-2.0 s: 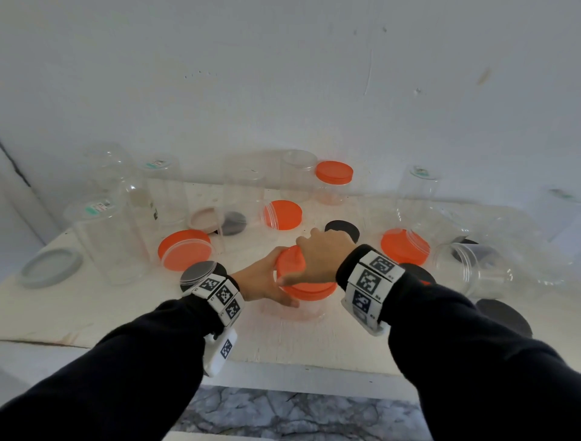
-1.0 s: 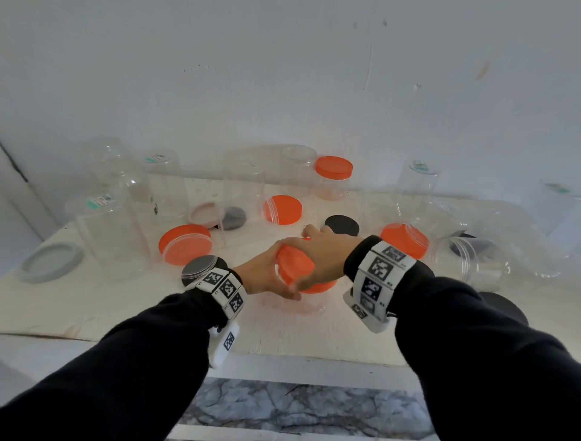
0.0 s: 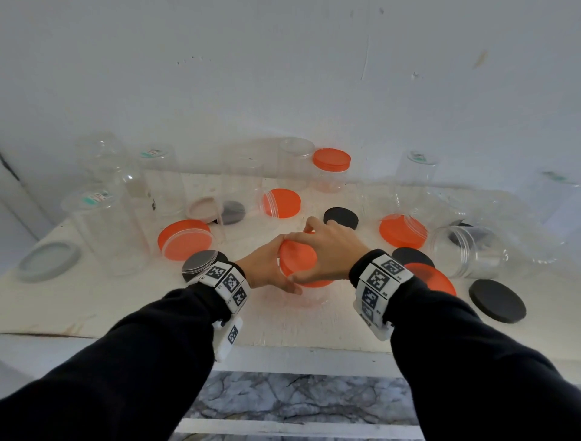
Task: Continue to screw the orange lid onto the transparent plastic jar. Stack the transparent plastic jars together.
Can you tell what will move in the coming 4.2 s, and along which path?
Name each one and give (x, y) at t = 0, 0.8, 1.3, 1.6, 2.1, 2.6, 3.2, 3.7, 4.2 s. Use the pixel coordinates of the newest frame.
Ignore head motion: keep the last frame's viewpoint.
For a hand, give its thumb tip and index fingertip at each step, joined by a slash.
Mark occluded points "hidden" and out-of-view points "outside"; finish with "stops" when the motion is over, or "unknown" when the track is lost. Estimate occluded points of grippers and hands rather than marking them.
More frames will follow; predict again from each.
orange screw lid: (305, 262) (339, 221) (345, 184) (337, 173) (330, 178) stops
short transparent plastic jar: (303, 286) (327, 229) (327, 188) (323, 178) (322, 188) (325, 194) stops
tall transparent plastic jar: (247, 206) (249, 202) (252, 202) (252, 201) (254, 201) (255, 200) (255, 202) (265, 201) (272, 205)
left hand: (304, 293)/(300, 241) (270, 208)/(259, 180) (255, 225)/(251, 192) (256, 223)/(251, 192) (257, 225)/(250, 193) (256, 226)/(250, 195) (255, 230)/(247, 186) (263, 233)/(256, 185) (235, 244)/(231, 189)
right hand: (286, 277)/(285, 233) (320, 231)/(341, 186) (327, 197)/(349, 157) (321, 184)/(341, 149) (315, 188)/(326, 157) (317, 185)/(319, 170) (312, 189)/(314, 169) (287, 226)/(271, 171) (296, 232)/(281, 174)

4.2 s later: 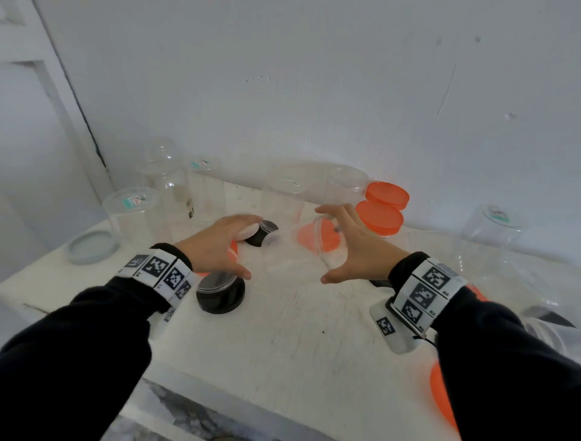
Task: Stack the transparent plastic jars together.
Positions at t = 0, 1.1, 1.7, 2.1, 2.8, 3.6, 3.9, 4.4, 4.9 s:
tall transparent plastic jar: (298, 244) (314, 283) (320, 284) (325, 284) (318, 286) (308, 292) stops
clear plastic lid: (216, 274) (225, 243) (317, 263) (324, 265) (321, 263) (311, 265) stops
left hand: (252, 275)/(262, 215) (255, 275)/(252, 225) (320, 294)/(317, 235) (327, 291)/(330, 239) (314, 300)/(304, 228) (314, 299)/(314, 242) (313, 298)/(314, 241) (312, 299)/(313, 247) (312, 300)/(314, 248)
right hand: (320, 280)/(316, 210) (305, 301)/(337, 251) (303, 301)/(337, 259) (302, 301)/(339, 258) (319, 288)/(323, 232) (331, 294)/(286, 251) (329, 294)/(287, 250) (304, 291)/(288, 242) (298, 286)/(292, 244)

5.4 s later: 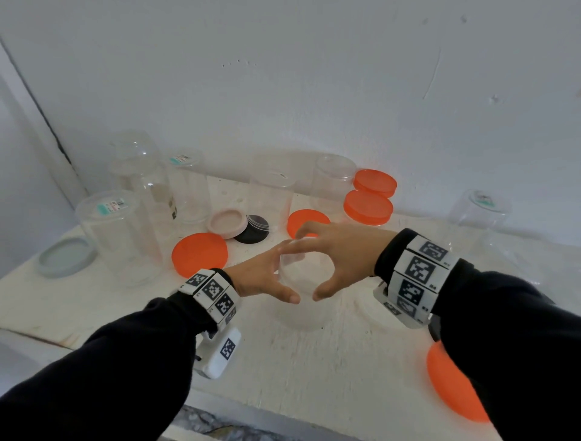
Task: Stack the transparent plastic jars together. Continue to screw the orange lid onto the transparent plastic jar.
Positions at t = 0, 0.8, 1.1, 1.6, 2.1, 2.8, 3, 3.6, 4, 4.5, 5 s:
tall transparent plastic jar: (305, 294) (305, 296) (305, 298) (319, 294) (326, 217) (310, 186) (307, 184) (304, 195) (299, 194) (301, 188) (301, 188)
clear plastic lid: (307, 266) (305, 268) (306, 271) (324, 274) (346, 211) (326, 179) (318, 177) (309, 179) (301, 176) stops
left hand: (304, 302)/(312, 245) (304, 307)/(311, 254) (304, 311)/(312, 253) (282, 291)/(297, 257) (278, 202)/(269, 164) (270, 191)/(246, 160) (267, 190)/(243, 160) (267, 190)/(243, 160) (268, 190)/(243, 160) (267, 190)/(242, 159) (318, 196)/(319, 187)
right hand: (308, 297)/(275, 249) (301, 303)/(279, 253) (298, 303)/(280, 251) (325, 311)/(298, 250) (333, 245)/(332, 183) (314, 209)/(312, 159) (305, 204)/(305, 158) (307, 199)/(293, 161) (302, 191)/(295, 166) (301, 191)/(294, 165) (380, 217)/(377, 197)

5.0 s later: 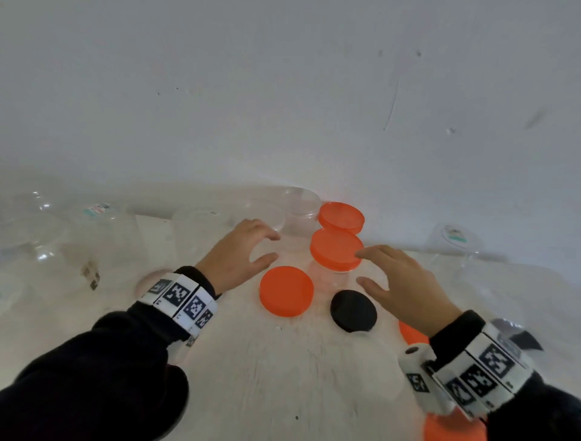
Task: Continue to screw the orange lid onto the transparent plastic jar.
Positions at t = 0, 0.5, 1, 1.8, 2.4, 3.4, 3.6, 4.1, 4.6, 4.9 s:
orange screw lid: (286, 291) (296, 294) (295, 294) (277, 278) (261, 278) (307, 290) (305, 290) (301, 294) stops
short transparent plastic jar: hidden (416, 291) (408, 284) (344, 294) (292, 301) (306, 315) (304, 318) (299, 320) stops
left hand: (281, 254)/(282, 237) (296, 328)/(310, 271) (292, 323)/(304, 272) (282, 313)/(280, 246) (270, 317)/(258, 247) (307, 330)/(288, 253) (302, 331)/(289, 266) (300, 329)/(297, 270) (297, 330)/(298, 276) (296, 328)/(297, 276)
right hand: (355, 274)/(349, 247) (391, 325)/(394, 258) (396, 311)/(389, 254) (343, 342)/(351, 266) (280, 341)/(304, 278) (302, 337)/(329, 269) (312, 323)/(319, 255) (319, 319)/(271, 269) (330, 316)/(270, 289) (328, 320)/(267, 290)

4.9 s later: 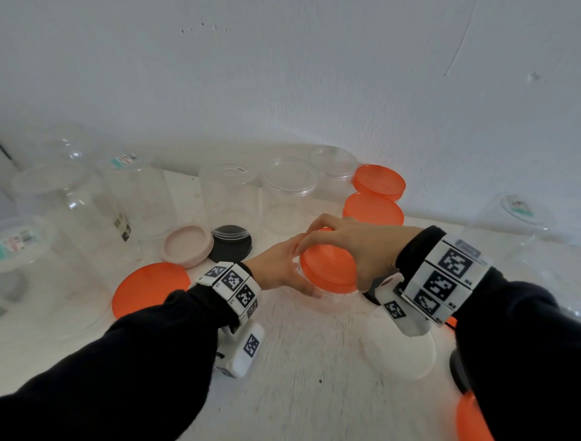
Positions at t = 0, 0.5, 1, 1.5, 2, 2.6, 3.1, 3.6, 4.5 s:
orange screw lid: (331, 264) (332, 263) (332, 263) (332, 263) (332, 263) (332, 263) (331, 266) (330, 270) (449, 244)
short transparent plastic jar: (328, 290) (328, 290) (328, 290) (328, 290) (328, 292) (328, 291) (327, 293) (327, 297) (431, 255)
left hand: (323, 294)/(325, 241) (324, 297)/(325, 239) (325, 297)/(327, 238) (326, 300)/(326, 239) (326, 298)/(325, 239) (326, 297)/(325, 237) (324, 301)/(327, 241) (322, 307)/(329, 246) (375, 245)/(383, 199)
right hand: (359, 289)/(294, 253) (315, 288)/(314, 233) (329, 294)/(297, 241) (334, 295)/(299, 240) (325, 289)/(300, 238) (318, 288)/(307, 230) (318, 297)/(301, 238) (314, 297)/(306, 238) (428, 265)/(434, 210)

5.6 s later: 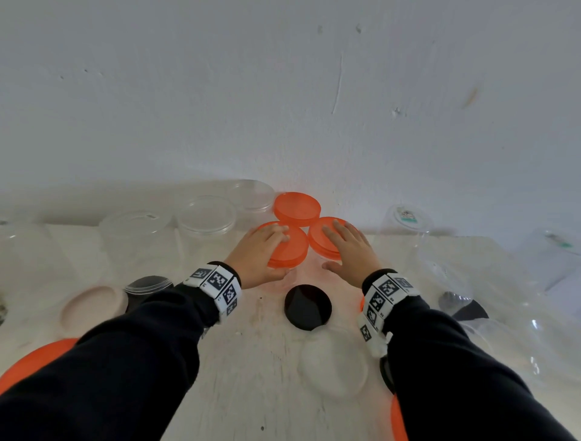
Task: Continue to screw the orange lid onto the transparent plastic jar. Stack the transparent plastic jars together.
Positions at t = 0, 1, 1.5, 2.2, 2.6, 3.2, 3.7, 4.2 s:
wide transparent plastic jar: hidden (511, 353) (492, 375) (503, 343) (575, 350) (488, 336) (311, 326) (219, 345)
large orange screw lid: (399, 418) (399, 418) (399, 418) (399, 418) (416, 416) (365, 369) (214, 300) (169, 300)
left hand: (294, 269)/(288, 237) (290, 272)/(290, 238) (291, 271)/(290, 237) (381, 354)/(386, 312) outside/(468, 402) (378, 439)/(393, 344) (219, 388)/(213, 272) (165, 382)/(153, 279)
right hand: (321, 261)/(324, 221) (368, 316)/(367, 268) (479, 411)/(457, 314) (490, 386)/(504, 298) (535, 374)/outside (459, 361)/(501, 293) (305, 353)/(323, 278) (222, 372)/(233, 290)

